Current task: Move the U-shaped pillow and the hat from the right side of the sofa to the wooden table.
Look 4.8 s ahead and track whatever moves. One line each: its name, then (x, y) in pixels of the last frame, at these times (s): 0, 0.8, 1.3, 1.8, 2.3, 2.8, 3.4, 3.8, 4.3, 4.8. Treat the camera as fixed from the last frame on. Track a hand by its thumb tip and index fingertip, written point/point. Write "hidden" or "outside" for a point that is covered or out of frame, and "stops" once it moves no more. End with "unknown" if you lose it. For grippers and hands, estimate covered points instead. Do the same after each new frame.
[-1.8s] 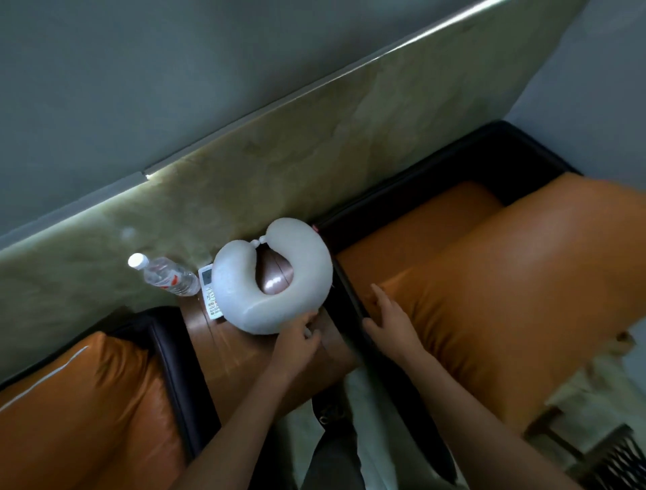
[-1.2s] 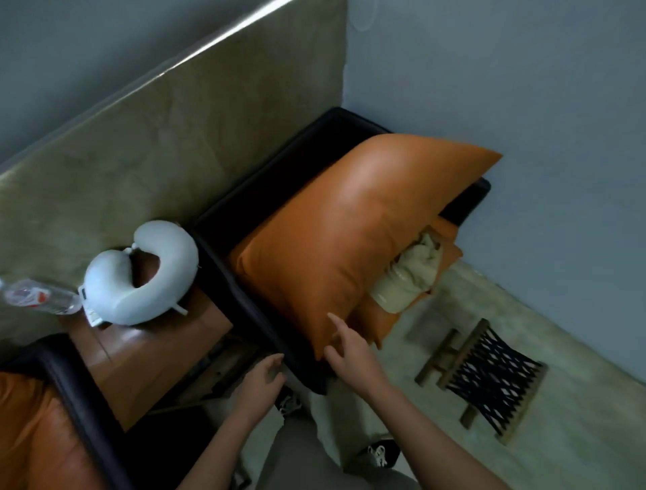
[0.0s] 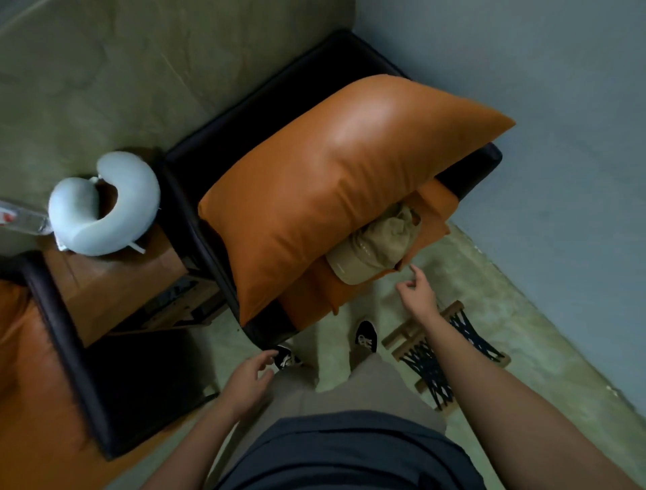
khaki baseball cap: (376, 245) (373, 244) (380, 252) (351, 302) (200, 466) outside outside outside outside outside
left hand: (271, 370)/(277, 350) (302, 338)/(305, 323) (304, 335)/(303, 317) (287, 353)/(283, 332) (136, 447)/(123, 410) outside outside outside outside outside
right hand: (398, 283)/(412, 265) (381, 247)/(393, 234) (405, 262)/(409, 242) (379, 304)/(367, 276) (237, 456)/(198, 433) outside outside outside outside (10, 453)/(19, 441)

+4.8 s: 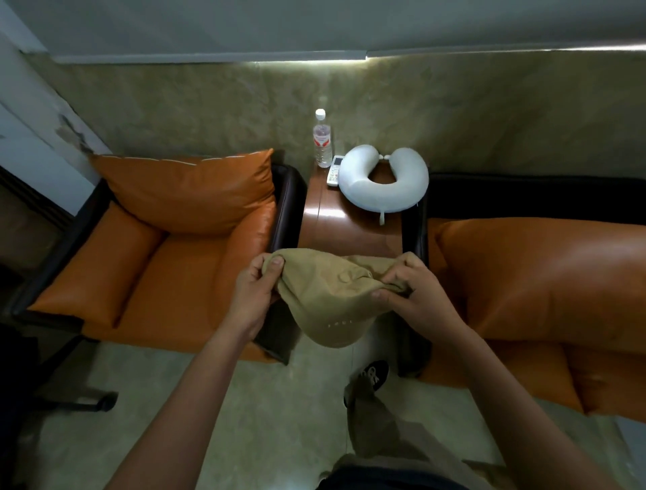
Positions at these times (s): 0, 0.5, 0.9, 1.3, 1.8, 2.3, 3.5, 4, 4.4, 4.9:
khaki baseball cap: (331, 293) (349, 208) (349, 179) (317, 166) (352, 168) (379, 178) (384, 164) (386, 159) stops
left hand: (279, 259)/(290, 262) (308, 175)/(305, 159) (330, 151)/(320, 162) (324, 100)/(306, 127) (333, 113)/(325, 146) (365, 115)/(358, 142) (375, 141)/(378, 136) (378, 169)/(377, 155) (361, 209)/(366, 196) (406, 299)/(415, 281)
right hand: (371, 294)/(377, 292) (364, 176)/(368, 180) (357, 136)/(364, 141) (338, 126)/(337, 130) (374, 116)/(375, 129) (415, 153)/(406, 149) (390, 155)/(402, 138) (393, 173)/(404, 168) (398, 226)/(410, 219) (455, 343)/(467, 328)

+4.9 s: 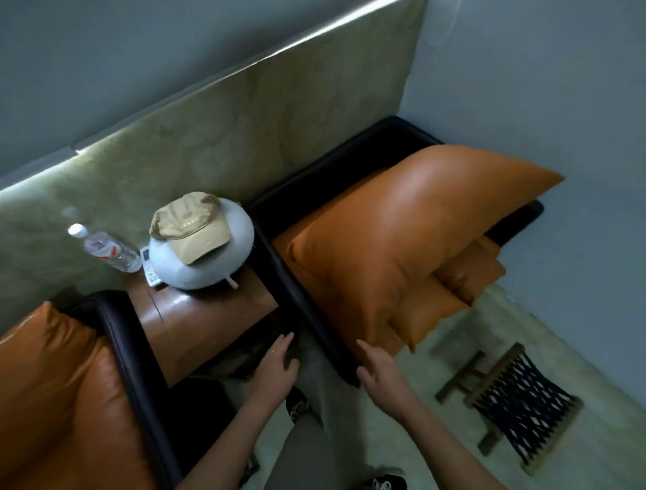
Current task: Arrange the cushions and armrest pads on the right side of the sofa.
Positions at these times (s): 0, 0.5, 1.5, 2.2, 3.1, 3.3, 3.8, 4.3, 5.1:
large orange leather cushion: (409, 230) (409, 230) (412, 221) (385, 228) (395, 239) (407, 237) (433, 236) (424, 227) (381, 192)
left hand: (296, 359)/(293, 332) (381, 283)/(371, 258) (405, 220)/(386, 209) (394, 202)/(376, 191) (397, 221)/(381, 208) (405, 226)/(393, 217) (439, 268)/(421, 253) (425, 249)/(402, 237) (365, 194)/(342, 185)
right hand: (359, 365)/(359, 339) (433, 291)/(430, 270) (415, 212)/(404, 194) (399, 199)/(385, 187) (408, 214)/(395, 203) (424, 222)/(411, 212) (473, 234)/(468, 210) (461, 223)/(455, 197) (401, 174)/(392, 154)

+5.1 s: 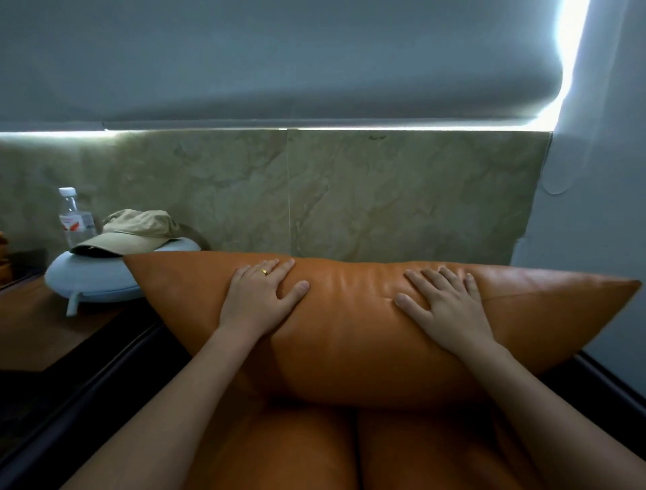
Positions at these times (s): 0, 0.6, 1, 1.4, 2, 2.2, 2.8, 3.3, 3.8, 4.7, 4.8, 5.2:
large orange leather cushion: (368, 328) (352, 316) (358, 320) (353, 322) (351, 319) (339, 322) stops
small orange armrest pad: (293, 450) (293, 450) (293, 450) (293, 450) (293, 450) (293, 450) outside outside outside outside outside outside
left hand: (304, 282)/(290, 262) (310, 261)/(300, 256) (313, 250)/(305, 252) (305, 264)/(298, 268) (269, 354)/(254, 322) (246, 421)/(245, 399) outside outside outside outside outside outside
right hand: (401, 294)/(409, 268) (379, 269)/(383, 257) (373, 255)/(378, 256) (374, 267)/(379, 272) (385, 338)/(405, 311) (360, 376)/(383, 349) outside/(323, 464) outside/(239, 474) outside outside/(99, 484) outside/(102, 483) outside/(96, 454)

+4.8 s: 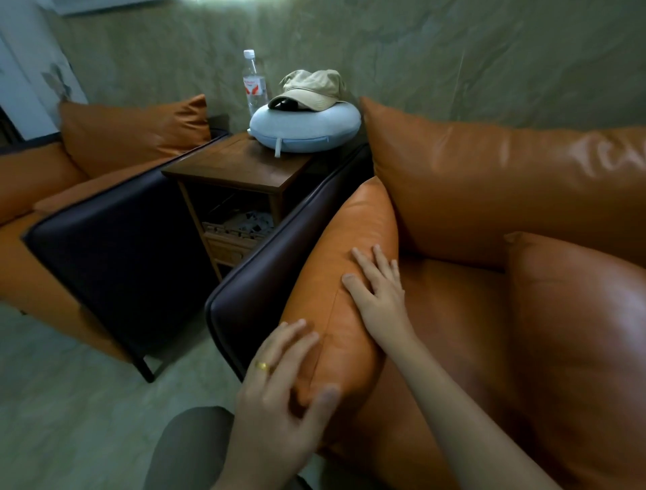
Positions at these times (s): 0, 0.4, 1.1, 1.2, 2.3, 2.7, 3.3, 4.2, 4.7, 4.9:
small orange armrest pad: (341, 293) (341, 281) (340, 280) (337, 279) (333, 251) stops
small orange armrest pad: (583, 343) (583, 343) (583, 343) (583, 343) outside outside outside outside outside outside
left hand: (336, 377)/(325, 331) (289, 328)/(298, 313) (325, 329)/(309, 289) (329, 331)/(312, 291) outside outside outside outside (613, 305)/(600, 245) (538, 221)/(528, 172)
right hand: (346, 274)/(353, 247) (325, 258)/(336, 235) (348, 293)/(346, 263) (348, 297)/(346, 266) outside outside outside outside outside (618, 214)/(617, 187)

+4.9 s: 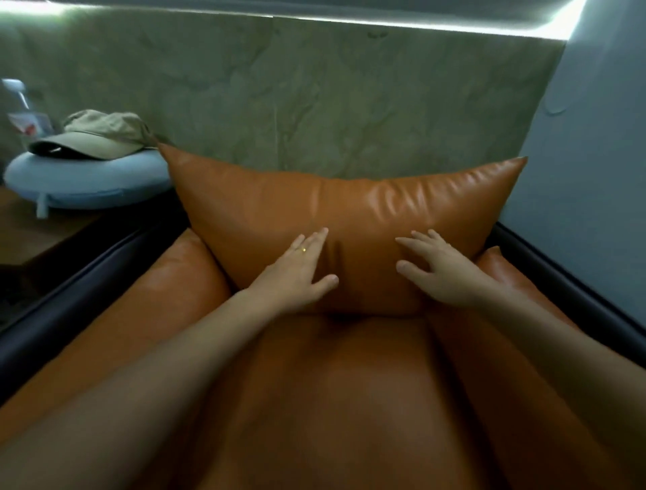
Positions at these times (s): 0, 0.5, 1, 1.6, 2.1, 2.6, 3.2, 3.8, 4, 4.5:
large orange leather cushion: (338, 240) (343, 244) (344, 243) (342, 242) (337, 240) (339, 240) (353, 239) (344, 239) stops
left hand: (337, 276)/(324, 227) (329, 190)/(329, 178) (288, 179)/(281, 170) (226, 202)/(204, 177) (246, 212)/(236, 188) (316, 260)/(313, 226) (312, 257)/(302, 227) (326, 309)/(336, 276) (318, 286)/(321, 255) (296, 248)/(268, 214)
right hand: (397, 263)/(396, 236) (353, 190)/(358, 179) (436, 180)/(446, 175) (424, 210)/(446, 194) (401, 222)/(407, 201) (378, 253)/(388, 222) (419, 255)/(438, 230) (358, 289)/(353, 255) (358, 281)/(360, 249) (381, 245)/(405, 212)

